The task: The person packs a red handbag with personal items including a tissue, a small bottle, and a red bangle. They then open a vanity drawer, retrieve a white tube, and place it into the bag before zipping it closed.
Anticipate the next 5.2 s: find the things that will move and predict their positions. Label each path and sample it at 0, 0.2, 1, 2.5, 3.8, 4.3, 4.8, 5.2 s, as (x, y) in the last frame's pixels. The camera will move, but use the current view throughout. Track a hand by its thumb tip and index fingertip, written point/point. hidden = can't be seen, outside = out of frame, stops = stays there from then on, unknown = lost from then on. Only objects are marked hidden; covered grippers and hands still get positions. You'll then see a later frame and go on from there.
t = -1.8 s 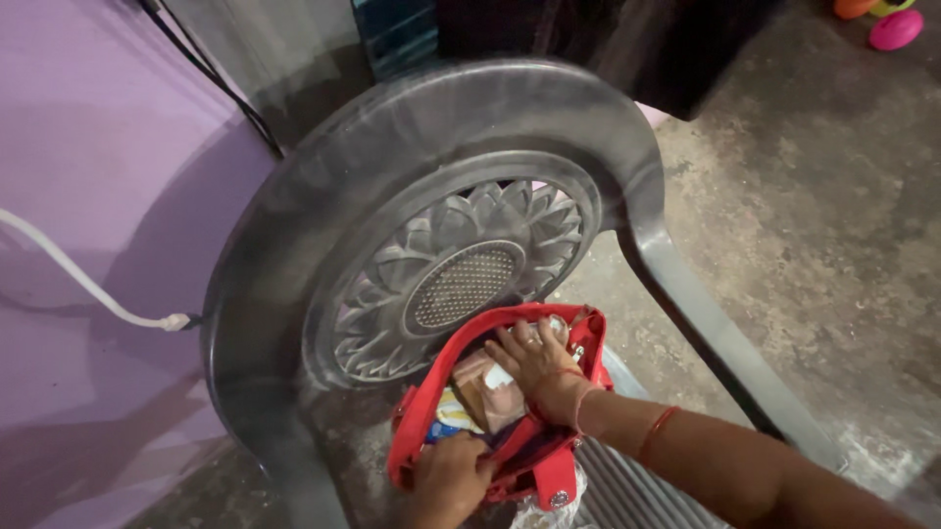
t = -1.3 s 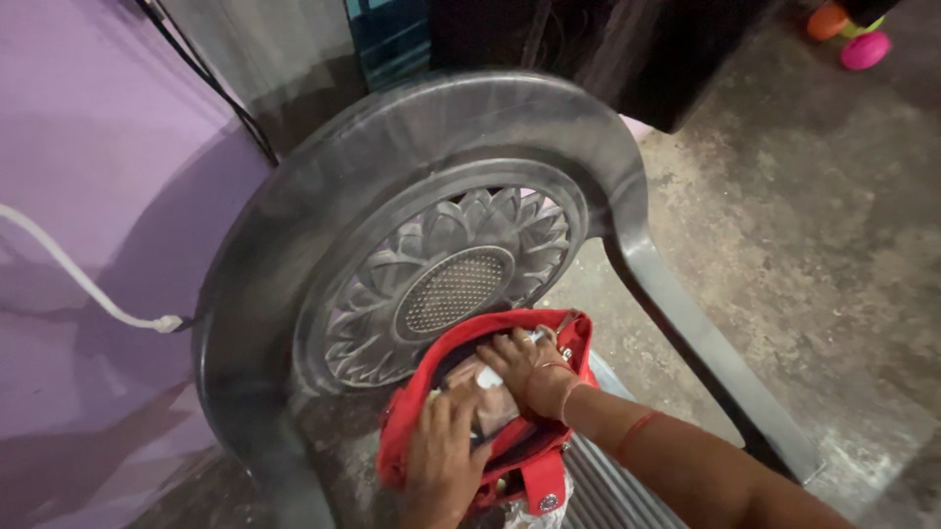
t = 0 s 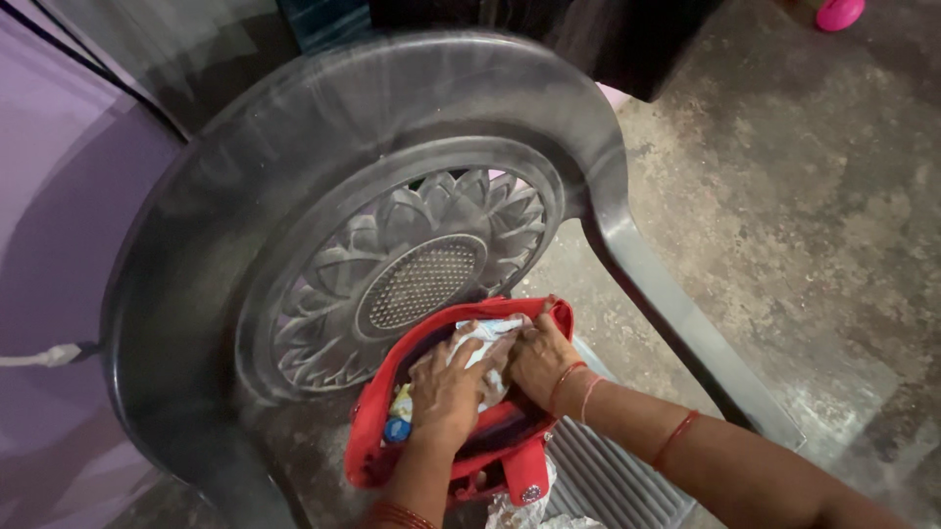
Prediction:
red handbag: (462, 400) (456, 403) (461, 414) (483, 403) (487, 433) stops
brown packet: (429, 367) (427, 370) (437, 367) (445, 383) (447, 368) (447, 368) (447, 368) hidden
left hand: (478, 395)/(490, 360) (477, 400)/(492, 368) (452, 411)/(443, 389) (371, 433)/(374, 423) (349, 473)/(331, 455) outside outside outside
right hand: (529, 372)/(527, 362) (525, 378)/(507, 370) (514, 360)/(505, 341) (472, 413)/(421, 378) (580, 333)/(591, 301) (568, 518)/(569, 484) outside outside

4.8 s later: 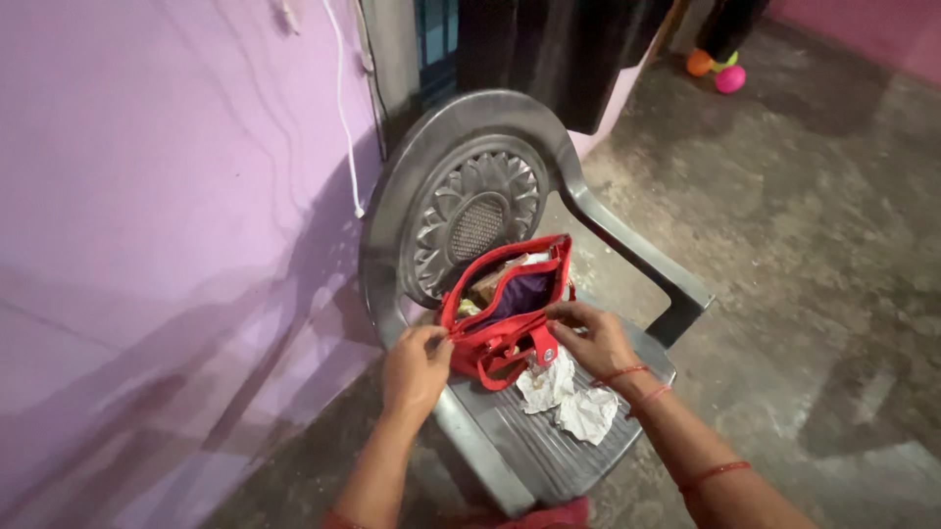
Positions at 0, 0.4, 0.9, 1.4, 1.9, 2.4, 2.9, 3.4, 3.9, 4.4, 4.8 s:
left hand: (450, 340)/(441, 331) (526, 343)/(519, 326) outside outside unknown
right hand: (553, 326)/(550, 311) (573, 327)/(560, 309) outside outside unknown

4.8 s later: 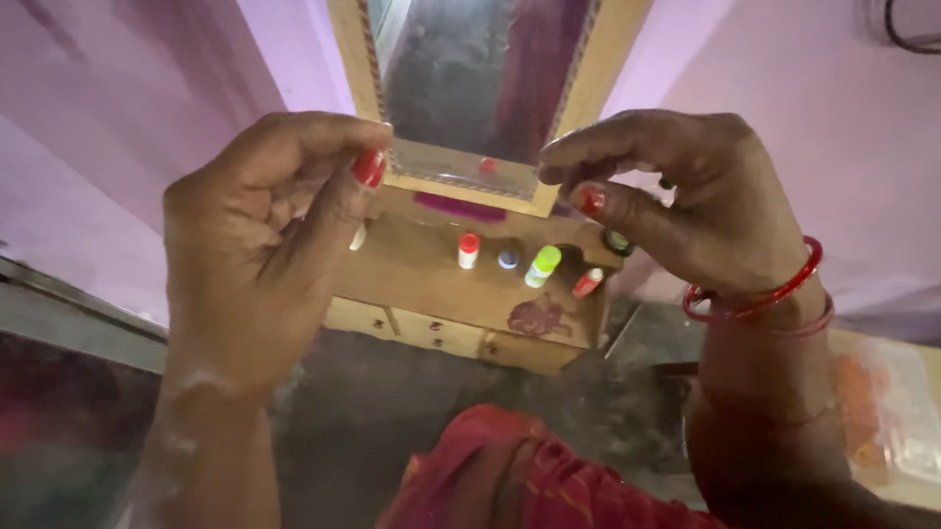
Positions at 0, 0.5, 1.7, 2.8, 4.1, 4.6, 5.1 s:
wooden vanity drawer: (437, 328) (437, 328) (437, 328) (479, 335) (471, 378) (472, 352) (472, 352)
left hand: (375, 162)/(378, 130) (286, 116)/(299, 89) (381, 252)/(389, 251) (470, 320)/(476, 290) (466, 322)/(472, 295) stops
right hand: (581, 195)/(563, 155) (505, 180)/(479, 146) (426, 259)/(433, 246) (471, 346)/(475, 343) (454, 415)/(466, 409) (461, 399)/(471, 396) (432, 343)/(448, 339)

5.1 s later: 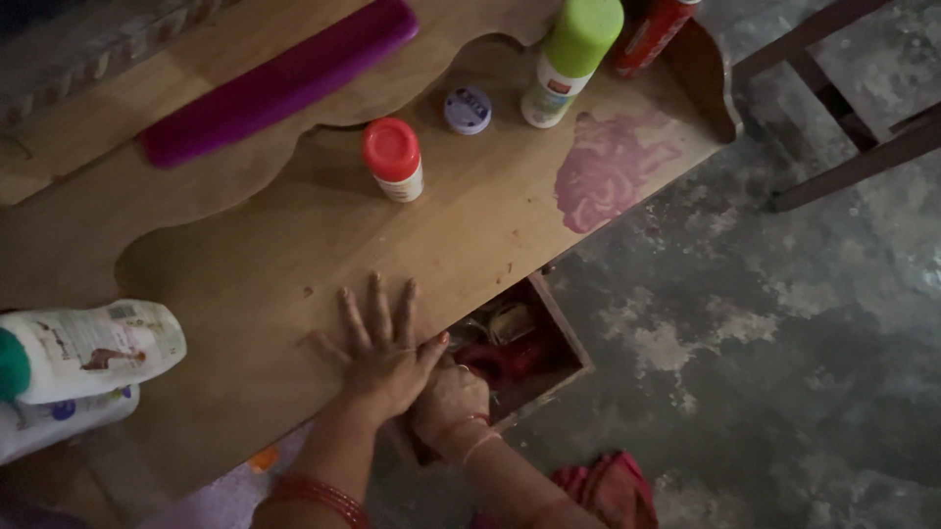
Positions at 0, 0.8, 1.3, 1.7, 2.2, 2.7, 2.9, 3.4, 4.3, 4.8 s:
wooden vanity drawer: (500, 367) (500, 367) (500, 367) (500, 367) (500, 367) (500, 367) (500, 367) (500, 367) (477, 362) (459, 308)
white tube: (443, 397) (467, 392) (435, 409) (460, 345) (474, 434) (446, 364) (424, 390) (425, 378) (518, 388) (479, 313)
dark red scrunchie: (482, 363) (482, 363) (476, 376) (470, 389) (475, 373) stops
left hand: (443, 336)/(407, 283) (439, 334)/(403, 281) (440, 337)/(404, 283) (439, 334)/(404, 279) (434, 337)/(402, 284) (441, 334)/(405, 278) (441, 335)/(405, 278) (445, 335)/(406, 277) (436, 336)/(400, 283) (423, 324)/(392, 273)
right hand: (413, 396)/(425, 365) (473, 418)/(484, 378) (473, 415)/(480, 412) (496, 374)/(469, 333) (509, 455)/(493, 419) (477, 388)/(461, 366) (448, 407)/(441, 384) (441, 386)/(432, 359) (497, 409)/(494, 385) (456, 330)/(446, 316)

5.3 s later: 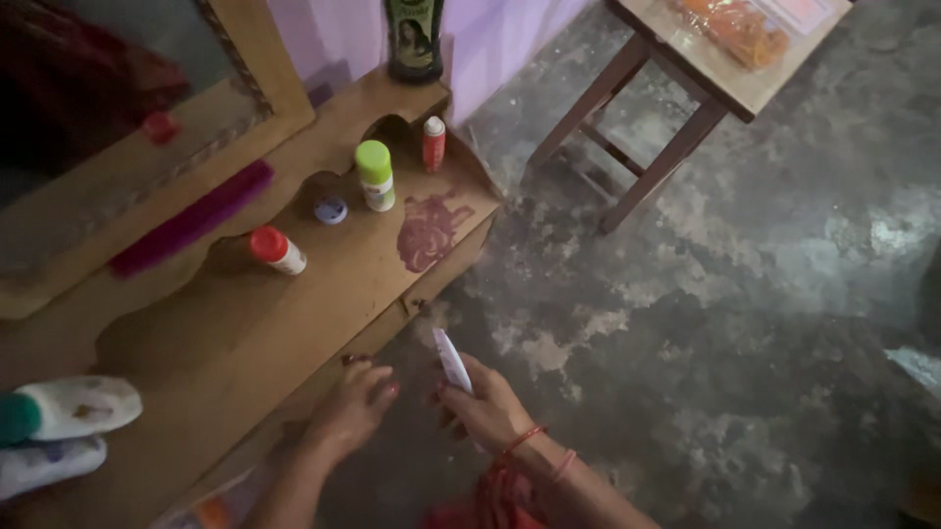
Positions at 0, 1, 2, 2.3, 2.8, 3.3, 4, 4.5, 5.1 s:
wooden vanity drawer: (353, 357) (414, 340) (435, 357) stops
white tube: (453, 361) (453, 349) (519, 404) (511, 378) (408, 359) (421, 342) (440, 316) stops
wide gold bangle: (466, 337) (466, 337) (466, 337) (466, 337) (466, 337) (466, 337) (447, 336) (428, 335) (408, 303)
left hand: (393, 389)/(386, 367) (395, 344)/(329, 329) (389, 343)/(319, 326) stops
right hand: (445, 392)/(435, 369) (431, 367)/(433, 361) (503, 417)/(511, 401) (512, 380)/(504, 362) (409, 327)/(426, 307) (387, 395)/(374, 357) (444, 367)/(411, 337) (411, 424)/(400, 410) (402, 419)/(384, 385)

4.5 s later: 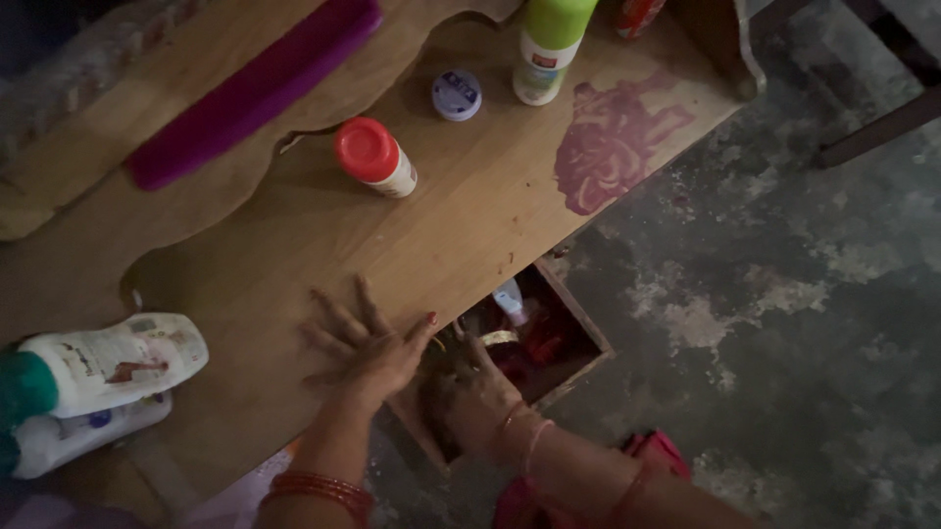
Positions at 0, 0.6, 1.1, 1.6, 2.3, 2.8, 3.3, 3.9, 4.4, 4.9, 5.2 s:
wooden vanity drawer: (500, 364) (500, 364) (500, 364) (500, 364) (491, 367) (474, 313) (462, 319) (485, 356) stops
red bangle bunch: (545, 347) (545, 347) (545, 347) (545, 347) (545, 347) (545, 347) (545, 347) (545, 347) (540, 368) (534, 387) (517, 455)
wide gold bangle: (497, 339) (485, 321) (484, 322) (484, 322) (484, 322) hidden hidden hidden hidden hidden hidden
right hand: (451, 423)/(439, 399) (440, 417)/(425, 365) (454, 417)/(434, 380) (433, 395)/(434, 345) (522, 408)/(556, 390) (445, 345)/(465, 293) (470, 341)/(488, 318) (508, 389)/(508, 375) (516, 326)/(505, 313) (574, 381)/(553, 357) (522, 409)/(512, 402)

